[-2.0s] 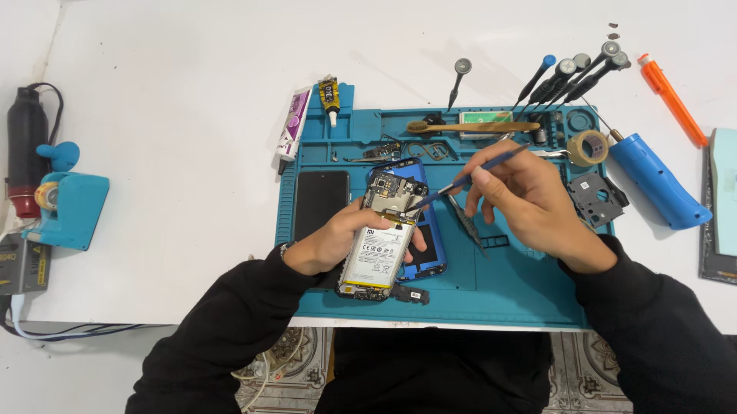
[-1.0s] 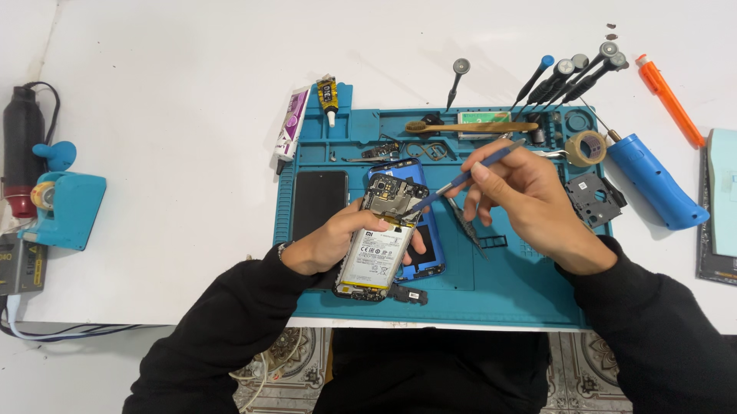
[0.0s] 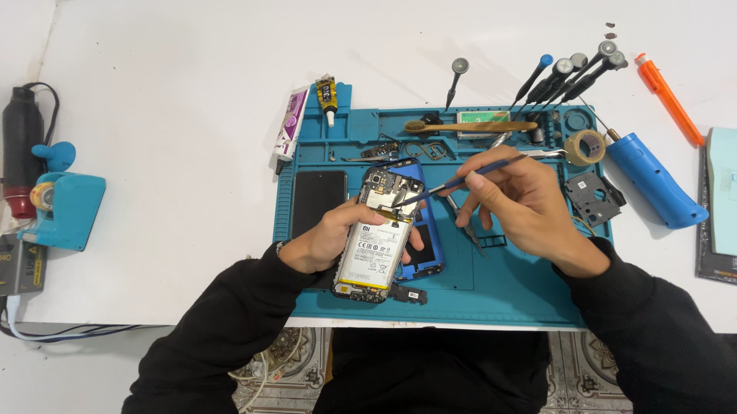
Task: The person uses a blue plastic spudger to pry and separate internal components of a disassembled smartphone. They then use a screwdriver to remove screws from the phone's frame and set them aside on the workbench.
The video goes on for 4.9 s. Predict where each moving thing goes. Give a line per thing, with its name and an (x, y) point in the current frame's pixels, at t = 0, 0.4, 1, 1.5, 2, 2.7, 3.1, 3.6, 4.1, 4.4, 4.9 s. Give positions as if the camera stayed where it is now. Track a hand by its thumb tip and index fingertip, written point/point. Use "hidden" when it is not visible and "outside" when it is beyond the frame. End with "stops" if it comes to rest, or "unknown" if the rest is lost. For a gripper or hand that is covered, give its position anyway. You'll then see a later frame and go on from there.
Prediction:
blue plastic spudger: (457, 182) (452, 190) (449, 176) (445, 177) (445, 177) (470, 173) (479, 180) (479, 183) (476, 184) (466, 176) (464, 180)
left hand: (379, 217)/(418, 210) (378, 214)/(414, 220) (379, 219)/(415, 211) (374, 220)/(416, 208) (377, 195)/(405, 220) (381, 205)/(411, 205) (383, 212)/(413, 205) (384, 202)/(409, 217) (395, 220)/(414, 203) (394, 218)/(413, 202) (395, 219)/(418, 199)
right hand: (474, 182)/(463, 178) (468, 195)/(455, 187) (470, 170)/(457, 172) (463, 166)/(452, 176) (465, 169)/(454, 173) (498, 154)/(483, 164) (507, 151)/(489, 171) (500, 155)/(479, 179) (509, 154)/(472, 170) (500, 160)/(467, 161) (495, 162)/(464, 177)

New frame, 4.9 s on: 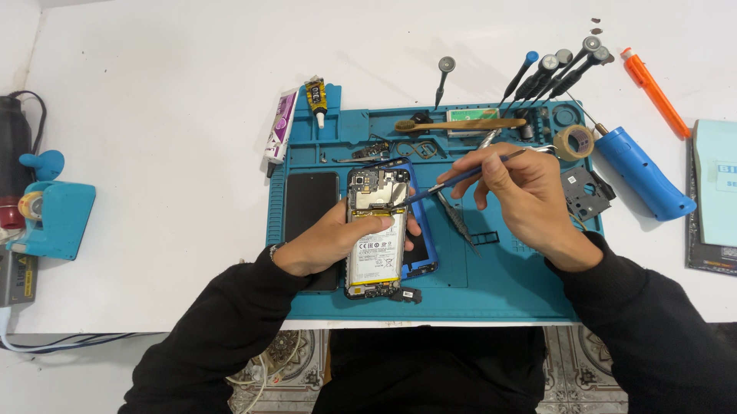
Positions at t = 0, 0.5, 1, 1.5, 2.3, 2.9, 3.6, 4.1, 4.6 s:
opened smartphone with exposed battery: (375, 233) (376, 233) (377, 233) (379, 232) (376, 234) (378, 229) (374, 224) (370, 221) (359, 196)
blue plastic spudger: (458, 178) (459, 177) (458, 182) (457, 187) (470, 181) (483, 172) (478, 174) (477, 179) (484, 179)
left hand: (391, 219)/(413, 198) (391, 218)/(412, 198) (390, 218)/(413, 197) (393, 220)/(415, 207) (379, 207)/(418, 199) (378, 200)/(416, 193) (370, 196)/(412, 187) (365, 192)/(407, 185) (345, 165)/(384, 146)
right hand: (488, 159)/(458, 175) (492, 156)/(463, 171) (483, 171)/(457, 178) (482, 181)/(454, 184) (505, 163)/(470, 173) (522, 145)/(486, 161) (514, 149)/(479, 163) (512, 153)/(477, 168) (521, 149)/(485, 161)

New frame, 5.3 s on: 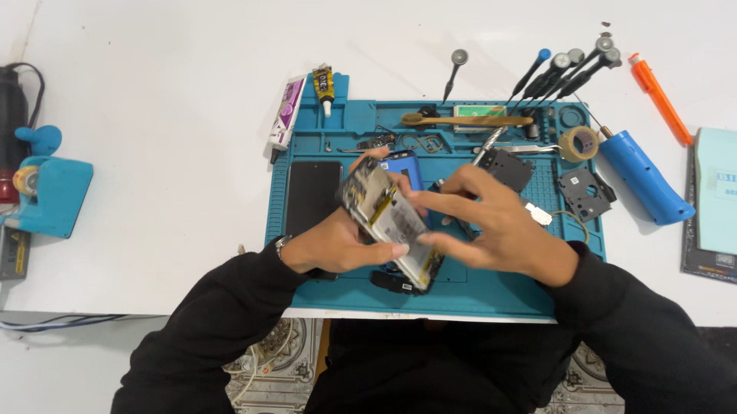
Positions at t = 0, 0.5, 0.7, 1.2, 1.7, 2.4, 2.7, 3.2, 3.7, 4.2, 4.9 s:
opened smartphone with exposed battery: (391, 224) (404, 214) (412, 218) (411, 219) (412, 221) (414, 222) (412, 225) (411, 224) stops
left hand: (399, 247)/(384, 148) (405, 257)/(385, 168) (395, 216)/(386, 186) (390, 217)/(384, 207) (390, 224)/(389, 212) (389, 220)/(385, 210) (388, 227)/(385, 217) (387, 219)/(383, 208) (389, 220)/(386, 211) (391, 222)/(387, 209) (389, 211)/(385, 190)
right hand: (429, 244)/(416, 195) (433, 259)/(417, 170) (446, 256)/(419, 187) (447, 253)/(420, 172) (446, 254)/(418, 175) (449, 256)/(419, 177) (449, 259)/(416, 179) (447, 260)/(413, 182) (448, 257)/(414, 179) stops

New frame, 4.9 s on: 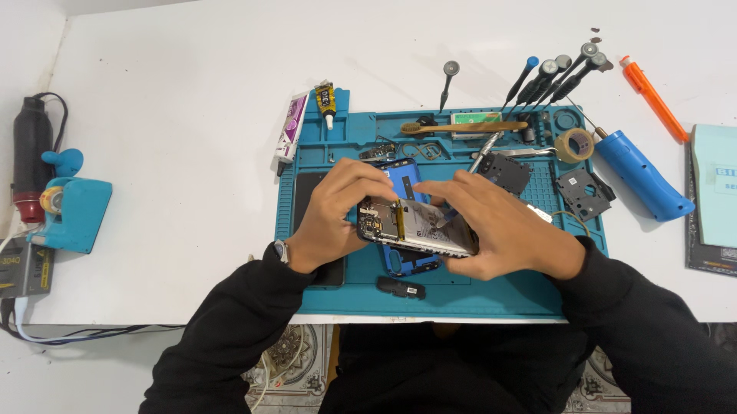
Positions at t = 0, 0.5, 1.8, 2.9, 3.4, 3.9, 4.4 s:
blue plastic spudger: (449, 215) (446, 220) (446, 224) (445, 228) (447, 230) (451, 222) (451, 222)
left hand: (396, 221)/(391, 199) (389, 218)/(387, 209) (390, 223)/(385, 213) stops

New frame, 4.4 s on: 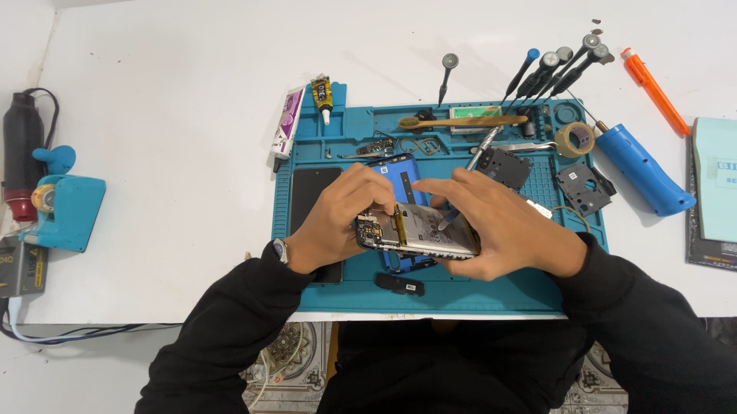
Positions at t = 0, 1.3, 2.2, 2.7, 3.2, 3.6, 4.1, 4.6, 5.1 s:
opened smartphone with exposed battery: (417, 230) (380, 100) (375, 105) (391, 117) (392, 128) (390, 125) (395, 120) (393, 125) (387, 129)
bamboo toothbrush: (463, 121) (470, 94) (456, 94) (463, 87) (440, 106) (429, 103) (430, 99) (452, 77) (441, 80)
left hand: (392, 222)/(386, 212) (365, 68)/(404, 54) (311, 43)/(407, 53) (348, 58)/(425, 78) (352, 64)/(427, 93) (349, 59)/(423, 87) (345, 58)/(430, 78) (346, 58)/(423, 55) (350, 64)/(412, 63)
right hand: (451, 263)/(421, 189) (464, 117)/(476, 101) (453, 81)/(464, 83) (460, 85)/(473, 92) (457, 108)/(466, 108) (453, 105)/(465, 113) (445, 94)/(455, 110) (463, 69)/(481, 87) (450, 74)/(478, 91)

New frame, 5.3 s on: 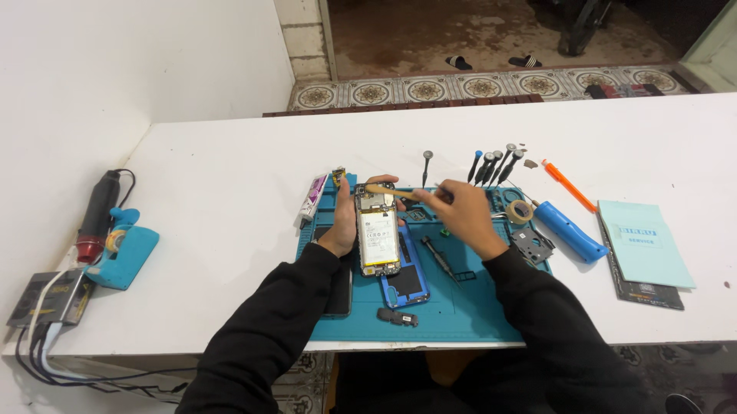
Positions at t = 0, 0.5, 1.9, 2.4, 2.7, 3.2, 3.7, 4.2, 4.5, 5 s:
opened smartphone with exposed battery: (378, 229) (376, 229) (376, 232) (380, 233) (380, 232) (380, 232) (382, 237) (380, 230) (379, 230) (358, 204)
bamboo toothbrush: (407, 194) (405, 197) (421, 201) (425, 198) (400, 210) (411, 196) (410, 206) (424, 201) (434, 191) (447, 200)
left hand: (341, 176)/(397, 179) (344, 176)/(393, 181) (354, 181)/(395, 186) (362, 181)/(399, 187) (363, 181)/(398, 185) (363, 179)/(401, 185) (362, 184)/(402, 192) (359, 179)/(398, 184) (355, 177)/(395, 183) (309, 173)/(344, 163)
right hand: (417, 193)/(439, 206) (413, 194)/(434, 206) (427, 199)/(447, 201) (431, 196)/(452, 198) (406, 208)/(425, 212) (421, 196)/(441, 203) (419, 203)/(435, 209) (432, 196)/(449, 199) (440, 188)/(456, 195) (457, 183)/(468, 189)

